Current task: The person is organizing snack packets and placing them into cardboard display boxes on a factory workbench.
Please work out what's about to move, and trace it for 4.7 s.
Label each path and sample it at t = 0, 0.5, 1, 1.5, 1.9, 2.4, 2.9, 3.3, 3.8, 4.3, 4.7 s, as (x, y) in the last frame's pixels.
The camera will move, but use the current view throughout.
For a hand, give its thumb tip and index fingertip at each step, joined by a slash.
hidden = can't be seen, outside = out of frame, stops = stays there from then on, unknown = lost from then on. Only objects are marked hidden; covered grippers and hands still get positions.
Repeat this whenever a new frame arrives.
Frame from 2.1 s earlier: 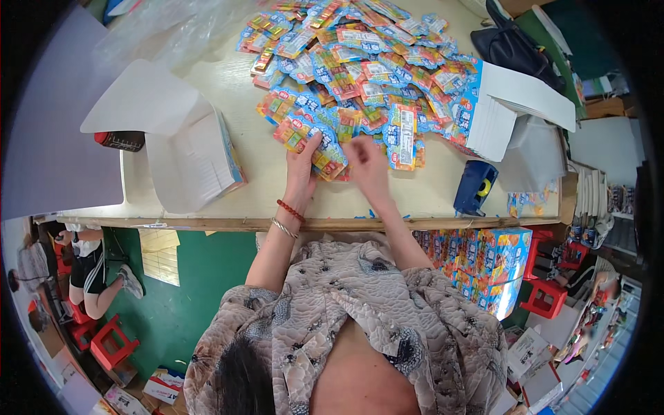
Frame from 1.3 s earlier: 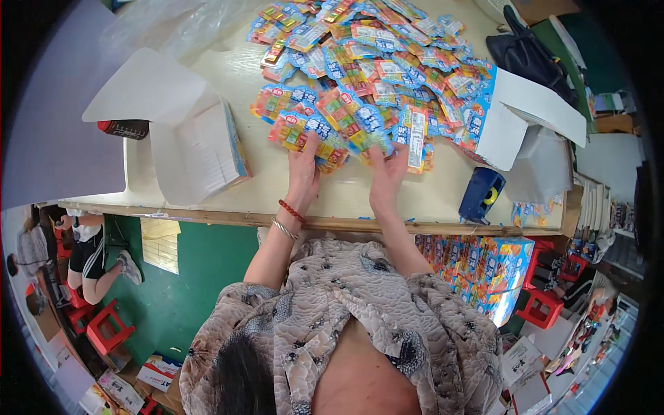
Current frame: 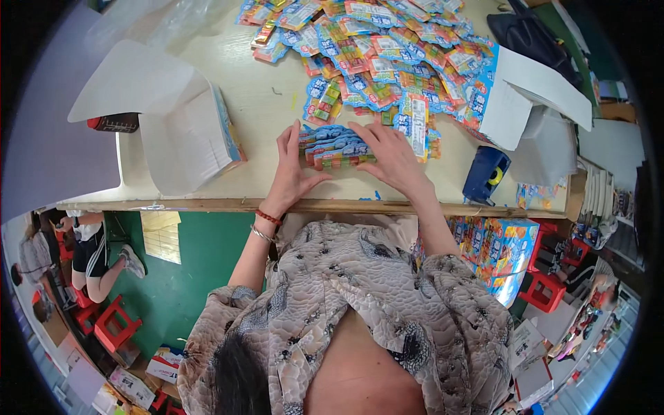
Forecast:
stack of colorful snack packets: (336, 146) (348, 156) (346, 156) (331, 169) (333, 167) (342, 160) (338, 164) (337, 163) (345, 176) (345, 177) (353, 168)
left hand: (331, 180)/(298, 121) (322, 175)/(335, 145) (327, 170)/(324, 140) (312, 182)/(309, 145) (321, 179)/(301, 115) (328, 177)/(302, 118) (320, 176)/(312, 137) (320, 176)/(312, 145) (333, 182)/(323, 137) (330, 190)/(330, 150) (339, 191)/(330, 137)
right hand: (365, 166)/(357, 124) (372, 136)/(364, 128) (387, 104)/(384, 101) (354, 113)/(349, 109) (365, 119)/(353, 109) (403, 135)/(377, 122) (370, 149)/(371, 133) (397, 148)/(421, 129) (388, 166)/(384, 159) (418, 158)/(420, 149) (411, 119)/(417, 103)

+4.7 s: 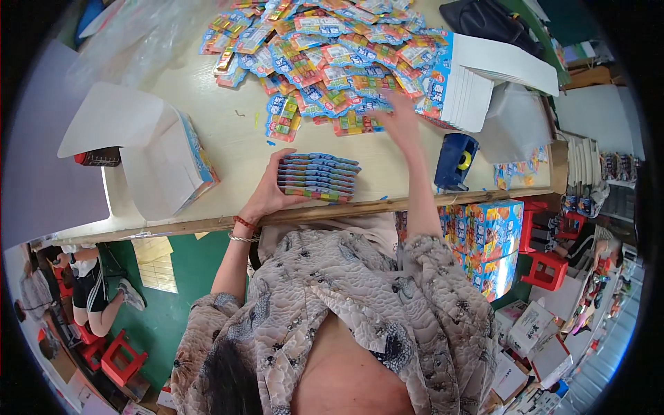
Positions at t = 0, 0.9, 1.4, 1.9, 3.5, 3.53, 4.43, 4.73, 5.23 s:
left hand: (308, 200)/(292, 150) (311, 199)/(296, 155) (306, 200)/(292, 155) (310, 198)/(295, 146) (317, 193)/(285, 128) (318, 193)/(285, 128) (307, 196)/(275, 132) stops
right hand: (368, 120)/(371, 103) (373, 107)/(366, 84) (387, 137)/(402, 130) (345, 145)/(338, 137) (378, 161)/(363, 135) (375, 164)/(361, 136) (354, 164)/(350, 137) (351, 159)/(350, 140) (353, 157)/(351, 140)

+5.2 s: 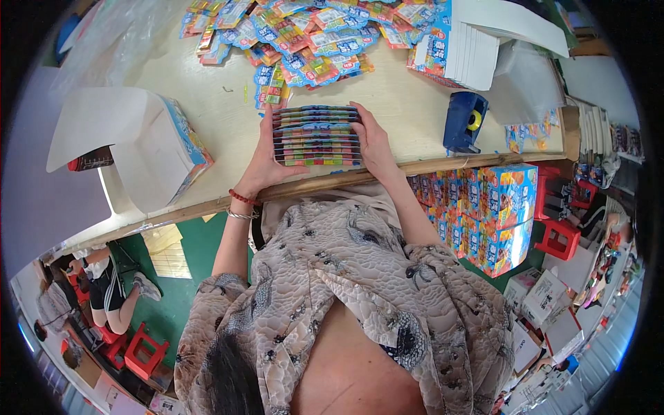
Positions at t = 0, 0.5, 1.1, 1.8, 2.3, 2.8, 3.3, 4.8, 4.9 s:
stack of colorful snack packets: (316, 136) (315, 136) (316, 138) (161, 157) (174, 150) (176, 158) (179, 154) (184, 138) (184, 136)
open white cardboard display box: (158, 150) (158, 150) (158, 150) (155, 139) (168, 136) (167, 137) (169, 137) (160, 129) (160, 128)
left hand: (310, 170)/(267, 103) (307, 164)/(273, 104) (303, 168)/(285, 117) (165, 188)/(127, 150) (179, 186)/(150, 142) (178, 181)/(154, 145) (180, 185)/(164, 145) (190, 169)/(154, 133) (192, 170)/(155, 133)
right hand: (355, 122)/(353, 104) (358, 128)/(357, 93) (348, 161)/(334, 105) (200, 160)/(160, 117) (196, 149)/(186, 144) (195, 149)/(190, 152) (193, 161)/(194, 157) (187, 98)/(187, 88) (190, 98)/(190, 87)

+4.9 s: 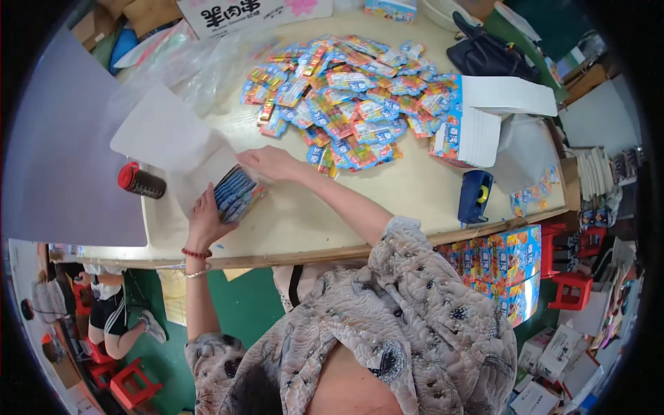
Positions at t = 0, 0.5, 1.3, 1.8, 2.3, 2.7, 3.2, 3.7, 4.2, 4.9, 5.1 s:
stack of colorful snack packets: hidden hidden hidden hidden (340, 139) (348, 164) (350, 190) (342, 192) (351, 196) (357, 211) (355, 215)
left hand: (236, 225)/(209, 182) (232, 210)/(205, 166) (330, 127)/(310, 122) (328, 164)/(301, 153) (330, 150)/(336, 132) (330, 176)/(337, 165) (337, 198)/(333, 181) (321, 196)/(310, 171) (337, 208)/(329, 184) (344, 225)/(337, 200) (342, 228)/(337, 198)
right hand: (249, 160)/(248, 151) (395, 86)/(406, 71) (361, 107)/(369, 84) (362, 133)/(367, 106) (366, 127)/(369, 115) (386, 123)/(382, 115) (366, 139)/(377, 127) (367, 181)/(366, 180) (397, 180)/(416, 163) (389, 212)/(386, 203) (413, 192)/(400, 173)

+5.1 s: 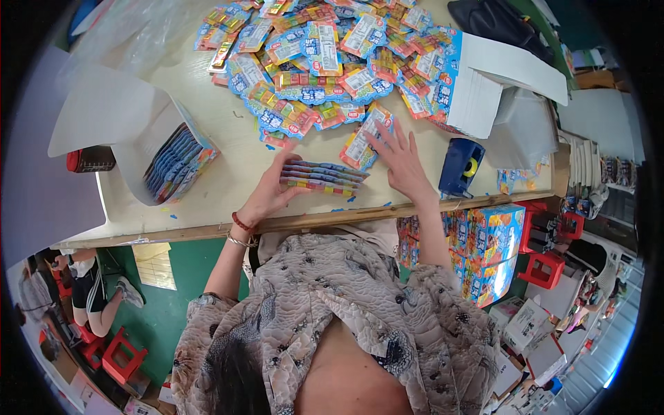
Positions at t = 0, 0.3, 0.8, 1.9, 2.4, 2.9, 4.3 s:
stack of colorful snack packets: (323, 177) (316, 198) (321, 185) (320, 186) (321, 188) (321, 187) (311, 186)
left hand: (307, 191)/(302, 158) (297, 211)/(299, 184) (304, 205)/(302, 162) (304, 203)/(303, 163) (303, 205)/(305, 162) (305, 204)/(299, 158) (301, 210)/(288, 168)
right hand: (391, 153)/(378, 131) (386, 141)/(371, 129) (391, 95)/(373, 78) (365, 128)/(365, 101) (351, 161)/(348, 152) (414, 120)/(416, 102) (277, 118)/(276, 94)

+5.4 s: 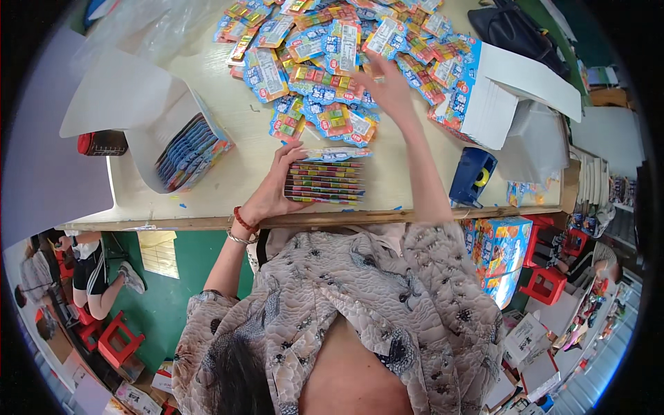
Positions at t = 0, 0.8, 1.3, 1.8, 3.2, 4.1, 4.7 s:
left hand: (310, 202)/(305, 149) (318, 204)/(283, 131) (321, 201)/(282, 131) (316, 201)/(285, 134) (315, 201)/(296, 138) (314, 198)/(292, 133) (300, 216)/(292, 161)
right hand: (352, 79)/(368, 61) (364, 153)/(351, 151) (387, 169)/(373, 133) (393, 170)/(378, 139) (366, 171)/(366, 148) (366, 175)/(378, 136) (348, 214)/(351, 164)

